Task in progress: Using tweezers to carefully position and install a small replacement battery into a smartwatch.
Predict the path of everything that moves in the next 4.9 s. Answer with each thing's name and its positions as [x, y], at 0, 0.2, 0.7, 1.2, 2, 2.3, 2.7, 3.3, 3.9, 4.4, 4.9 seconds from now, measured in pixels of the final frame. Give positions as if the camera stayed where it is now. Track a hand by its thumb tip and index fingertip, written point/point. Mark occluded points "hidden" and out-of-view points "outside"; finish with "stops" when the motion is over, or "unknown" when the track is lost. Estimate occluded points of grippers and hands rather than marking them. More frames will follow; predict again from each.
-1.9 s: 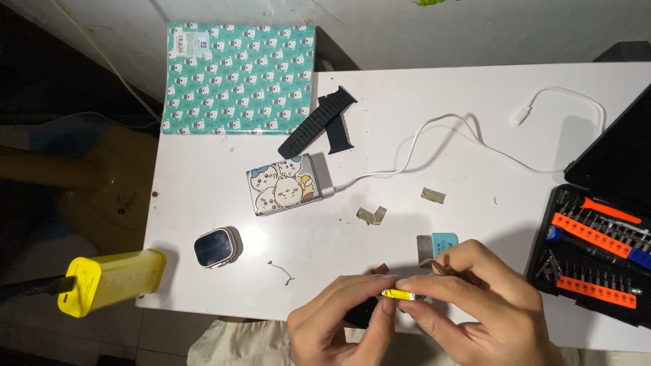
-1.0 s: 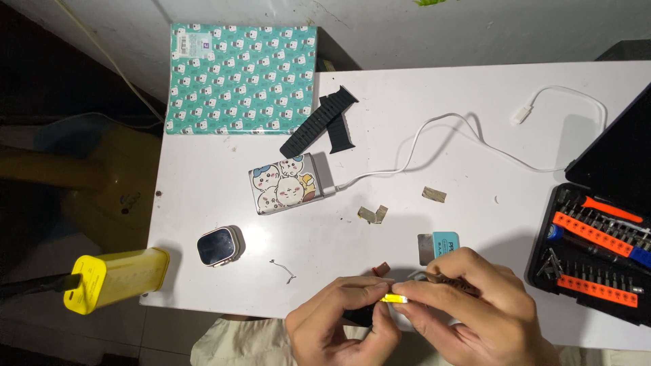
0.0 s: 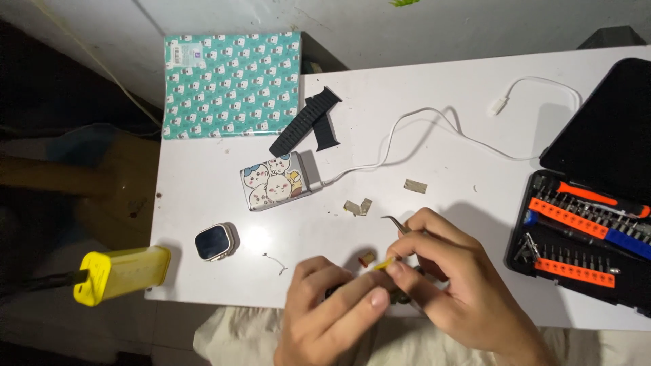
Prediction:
curved metal tweezers: [403, 229] [404, 228] [407, 228] [405, 231] [404, 233] [403, 234] [400, 237] [402, 236] [416, 231] [422, 218] [408, 239]
small yellow-wrapped battery: [384, 265] [389, 271] [397, 276] [395, 280] [388, 281] [390, 283] [383, 286] [387, 286] [385, 263] [372, 254] [369, 240]
left hand: [382, 299]/[378, 291] [388, 285]/[409, 292] [384, 287]/[399, 293] [377, 292]/[399, 308] [377, 291]/[389, 301] [370, 300]/[392, 306] [379, 310]/[380, 305] [378, 283]/[382, 302] [387, 275]/[365, 278] [377, 267]/[369, 248] [372, 266]/[362, 241]
right hand: [392, 268]/[391, 272] [393, 267]/[389, 269] [392, 260]/[388, 263] [393, 260]/[396, 273] [391, 262]/[398, 275] [388, 264]/[395, 273] [386, 265]/[394, 275] [388, 262]/[394, 277] [392, 256]/[397, 264] [386, 248]/[390, 220] [364, 260]/[376, 247]

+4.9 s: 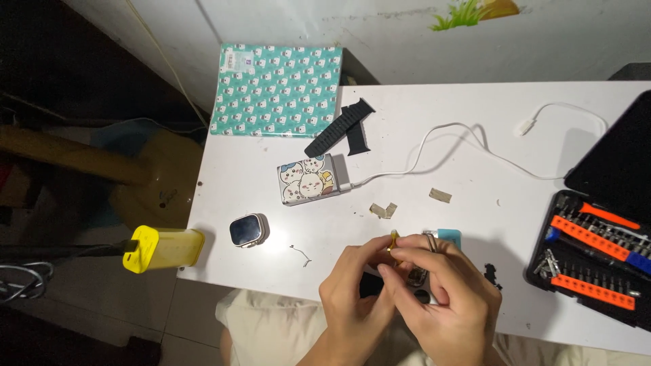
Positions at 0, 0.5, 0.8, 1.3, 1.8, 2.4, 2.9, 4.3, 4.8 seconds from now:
curved metal tweezers: [431, 243] [430, 248] [430, 239] [427, 245] [436, 260] [432, 261] [432, 256] [425, 261] [440, 275]
small yellow-wrapped battery: [394, 241] [393, 252] [394, 256] [396, 264] [396, 267] [404, 275] [404, 280] [400, 280] [396, 273]
left hand: [395, 265]/[388, 241] [398, 274]/[392, 270] [402, 273]/[395, 274] [402, 274]/[395, 279] [405, 276]/[393, 279] [410, 283]/[399, 293] [410, 291]/[399, 295] [411, 298]/[394, 289] [398, 292]/[386, 285]
right hand: [387, 259]/[400, 248] [408, 269]/[395, 260] [408, 272]/[402, 252] [421, 282]/[403, 268] [415, 284]/[410, 282] [427, 291]/[422, 301] [422, 295]/[426, 306] [414, 291]/[416, 295] [400, 293]/[401, 277]

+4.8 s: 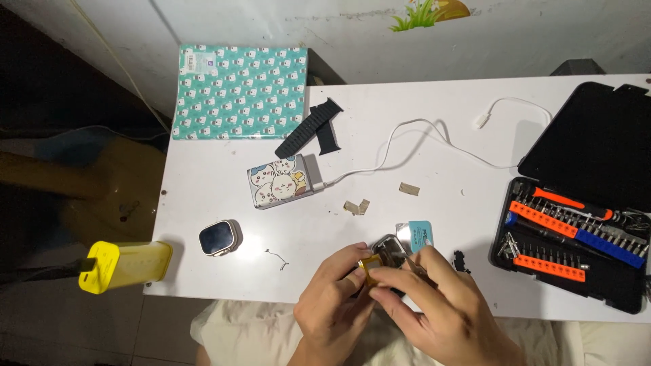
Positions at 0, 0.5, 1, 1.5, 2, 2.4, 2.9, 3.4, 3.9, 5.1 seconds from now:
curved metal tweezers: [412, 264] [408, 261] [410, 261] [426, 266] [444, 244] [440, 251] [430, 251] [438, 238] [427, 245] [408, 282]
small yellow-wrapped battery: [370, 266] [377, 267] [371, 271] [364, 271] [378, 269] [369, 272] [364, 264] [360, 260] [363, 264] [365, 287]
left hand: [373, 285]/[362, 279] [376, 277]/[365, 291] [381, 285]/[360, 286] [377, 286]/[359, 270] [373, 279]/[368, 258] [368, 271]/[370, 271] [361, 265]/[363, 267] [352, 261]/[355, 259] [358, 265]/[364, 264] [354, 276]/[364, 279]
right hand: [375, 286]/[376, 270] [389, 281]/[381, 279] [388, 289]/[383, 283] [374, 278]/[374, 263] [395, 267]/[395, 267] [390, 268]/[390, 265] [389, 263]/[389, 261] [392, 265]/[382, 239] [378, 269]/[379, 258] [380, 284]/[389, 290]

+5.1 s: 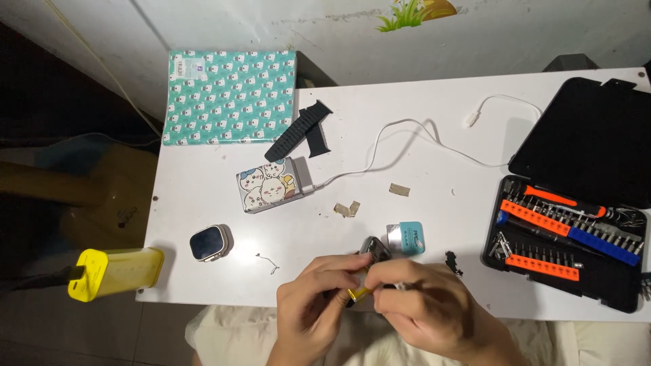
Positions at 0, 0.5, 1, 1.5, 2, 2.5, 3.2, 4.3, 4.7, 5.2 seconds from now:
curved metal tweezers: [401, 287] [394, 286] [399, 281] [396, 277] [394, 274] [399, 263] [393, 273] [420, 264] [406, 269] [404, 260]
small yellow-wrapped battery: [358, 293] [359, 292] [355, 291] [354, 289] [353, 290] [357, 286] [362, 292] [366, 288] [360, 278] [360, 272]
left hand: [347, 281]/[357, 285] [350, 280]/[361, 286] [349, 281]/[358, 287] [347, 279]/[355, 287] [347, 281]/[357, 284] [346, 279]/[353, 281] [352, 283]/[356, 278] [361, 283]/[368, 281] [359, 279]/[362, 275] [359, 274]/[359, 269]
right hand: [373, 289]/[382, 296] [376, 290]/[374, 297] [379, 284]/[369, 288] [372, 289]/[367, 276] [376, 286]/[363, 279] [375, 284]/[366, 269] [372, 293]/[359, 280] [391, 281]/[380, 278] [393, 272]/[378, 275] [384, 272]/[383, 274]

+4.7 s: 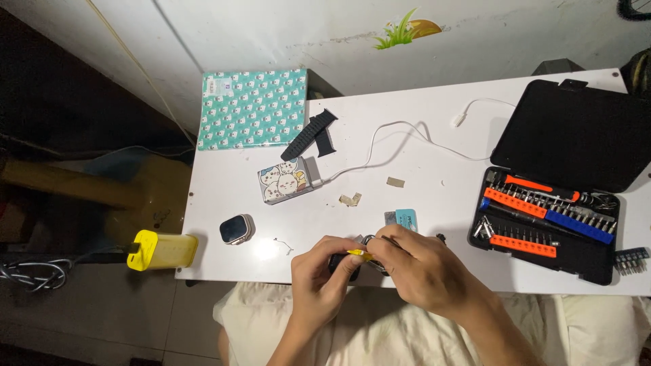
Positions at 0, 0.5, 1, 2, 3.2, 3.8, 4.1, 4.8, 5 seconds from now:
curved metal tweezers: [395, 242] [395, 234] [393, 240] [390, 230] [439, 199] stops
small yellow-wrapped battery: [358, 253] [359, 248] [362, 248] [358, 244] [349, 242] [338, 235] stops
strip of yellow tape: hidden hidden hidden hidden hidden [342, 269] [378, 235] [366, 250] [368, 254]
left hand: [356, 254]/[359, 250] [358, 250]/[358, 247] [359, 250]/[360, 247] [357, 245]/[358, 243] [350, 249]/[347, 242] [334, 239]/[327, 236] [335, 239]/[330, 234] [361, 248]/[363, 240] [362, 248]/[364, 249]
right hand: [386, 248]/[373, 250] [378, 248]/[378, 250] [383, 249]/[384, 251] [375, 252]/[371, 252] [367, 239]/[368, 238] [350, 269]/[355, 266] [385, 240]/[385, 238] [371, 260]/[370, 259] [368, 263]/[373, 262]

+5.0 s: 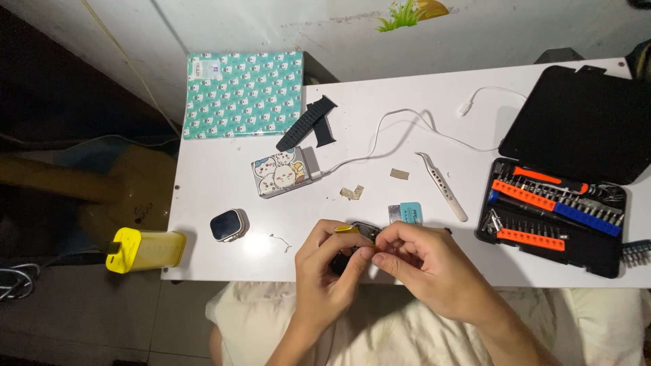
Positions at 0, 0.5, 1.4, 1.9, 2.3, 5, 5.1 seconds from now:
small yellow-wrapped battery: [345, 230] [339, 231] [334, 226] [333, 227] [333, 225] [329, 231] [332, 233]
strip of yellow tape: [373, 251] [367, 250] [372, 196] [372, 196] [375, 197] [366, 209] [366, 209]
left hand: [368, 245]/[369, 246] [363, 243]/[366, 242] [353, 238]/[358, 234] [352, 238]/[356, 233] [349, 237]/[356, 231] [346, 235]/[342, 227] [347, 238]/[343, 229]
right hand: [373, 260]/[377, 259] [373, 254]/[367, 241] [379, 190]/[395, 202] [372, 196]/[395, 197] [381, 197]/[398, 197] unknown

